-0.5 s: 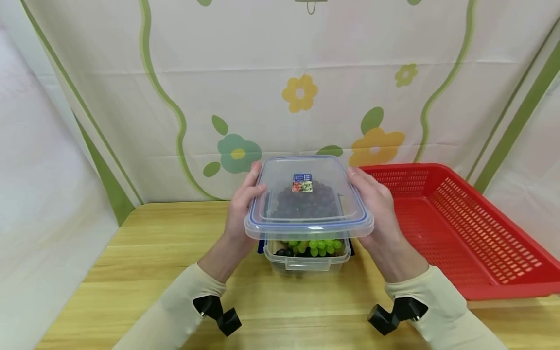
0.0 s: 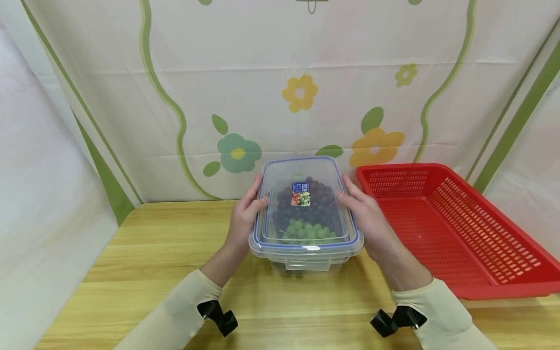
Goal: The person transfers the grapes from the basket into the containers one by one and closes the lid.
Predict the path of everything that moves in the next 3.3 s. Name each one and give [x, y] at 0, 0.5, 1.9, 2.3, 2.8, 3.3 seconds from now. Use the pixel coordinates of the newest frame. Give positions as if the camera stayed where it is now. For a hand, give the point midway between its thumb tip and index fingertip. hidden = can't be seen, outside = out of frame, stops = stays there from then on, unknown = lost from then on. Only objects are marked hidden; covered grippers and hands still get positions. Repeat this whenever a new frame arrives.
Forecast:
clear plastic lid with blue seal: [304, 204] [305, 211] [306, 215] stops
left hand: [262, 185] [269, 193] [273, 195] [272, 196] [265, 202] [269, 200]
right hand: [342, 181] [338, 193] [340, 199] [338, 200] [344, 205] [338, 203]

